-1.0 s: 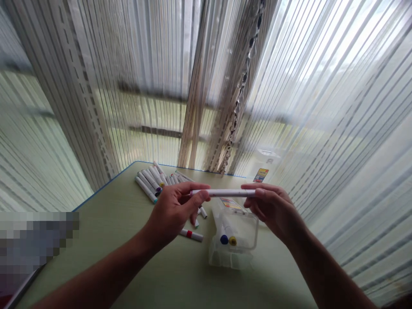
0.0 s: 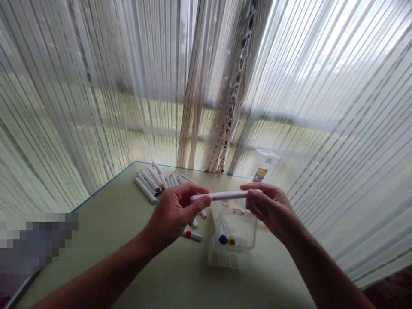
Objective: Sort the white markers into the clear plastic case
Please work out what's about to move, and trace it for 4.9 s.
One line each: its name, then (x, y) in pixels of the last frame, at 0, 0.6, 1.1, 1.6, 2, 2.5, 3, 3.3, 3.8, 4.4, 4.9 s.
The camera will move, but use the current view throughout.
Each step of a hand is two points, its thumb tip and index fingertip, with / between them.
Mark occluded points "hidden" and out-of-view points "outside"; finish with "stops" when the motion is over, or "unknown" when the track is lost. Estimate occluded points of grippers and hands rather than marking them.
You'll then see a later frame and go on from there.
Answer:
left hand: (213, 198)/(209, 196) (201, 185)/(207, 186) (211, 196)/(209, 193) (209, 192)/(210, 191) (212, 197)/(210, 194) (207, 190)/(209, 190) (207, 190)/(209, 191) (213, 199)/(209, 197) (208, 191)/(209, 191) (198, 184)/(206, 185) (203, 186)/(208, 186)
right hand: (247, 191)/(241, 189) (257, 188)/(243, 183) (245, 192)/(241, 188) (247, 191)/(241, 188) (244, 195)/(240, 190) (251, 190)/(241, 186) (250, 192)/(242, 188) (243, 197)/(242, 194) (250, 191)/(242, 187) (257, 188)/(243, 183) (257, 187)/(243, 183)

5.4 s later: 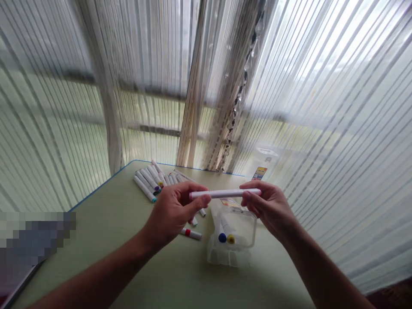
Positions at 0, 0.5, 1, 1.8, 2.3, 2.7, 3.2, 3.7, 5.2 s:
left hand: (212, 198)/(209, 194) (204, 186)/(208, 185) (209, 192)/(209, 192) (200, 185)/(207, 186) (203, 186)/(207, 186) (211, 196)/(210, 192) (204, 187)/(207, 185) stops
right hand: (243, 193)/(241, 189) (250, 185)/(240, 184) (246, 188)/(240, 189) (253, 186)/(240, 184) (249, 188)/(240, 184) (241, 194)/(238, 188) (246, 187)/(238, 184) stops

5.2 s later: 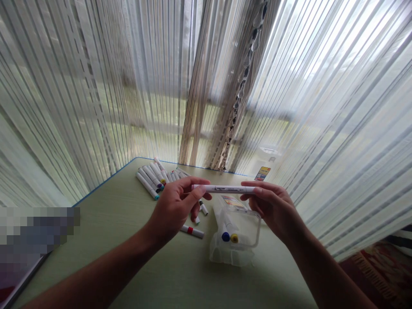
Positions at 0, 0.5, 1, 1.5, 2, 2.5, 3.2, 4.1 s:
left hand: (208, 186)/(211, 186) (213, 189)/(212, 188) (215, 194)/(211, 192) (205, 184)/(210, 183) (199, 183)/(208, 182) (207, 186)/(211, 186) (215, 195)/(212, 194) (207, 186)/(210, 185)

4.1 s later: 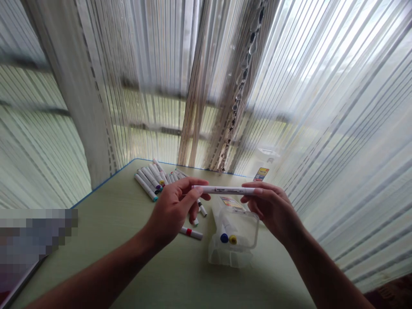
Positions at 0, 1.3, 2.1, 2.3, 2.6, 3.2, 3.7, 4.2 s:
right hand: (253, 190)/(244, 188) (254, 189)/(243, 187) (246, 189)/(240, 187) (245, 190)/(239, 188) stops

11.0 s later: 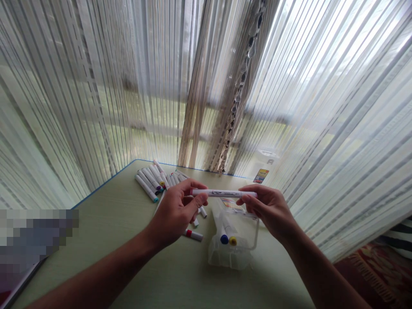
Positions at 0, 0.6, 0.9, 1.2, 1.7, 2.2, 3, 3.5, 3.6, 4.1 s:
white marker with pink end: (225, 193) (225, 193) (225, 194) (225, 193) (227, 193) (225, 194) (223, 196) (228, 204) (228, 204) (228, 197)
left hand: (210, 195)/(208, 193) (211, 195)/(208, 192) (212, 195)/(208, 192) (213, 197)/(209, 191) (214, 195)/(210, 190) (213, 195)/(208, 191) (214, 203)/(212, 196) (219, 216)/(218, 206) (220, 218)/(219, 207) (213, 203)/(211, 198)
right hand: (242, 196)/(238, 192) (242, 196)/(237, 192) (242, 197)/(237, 192) (243, 196)/(238, 192) (242, 196)/(238, 191) (241, 196)/(238, 192) (244, 197)/(241, 191) (245, 203)/(244, 194) (246, 202)/(245, 194) (248, 199)/(249, 193)

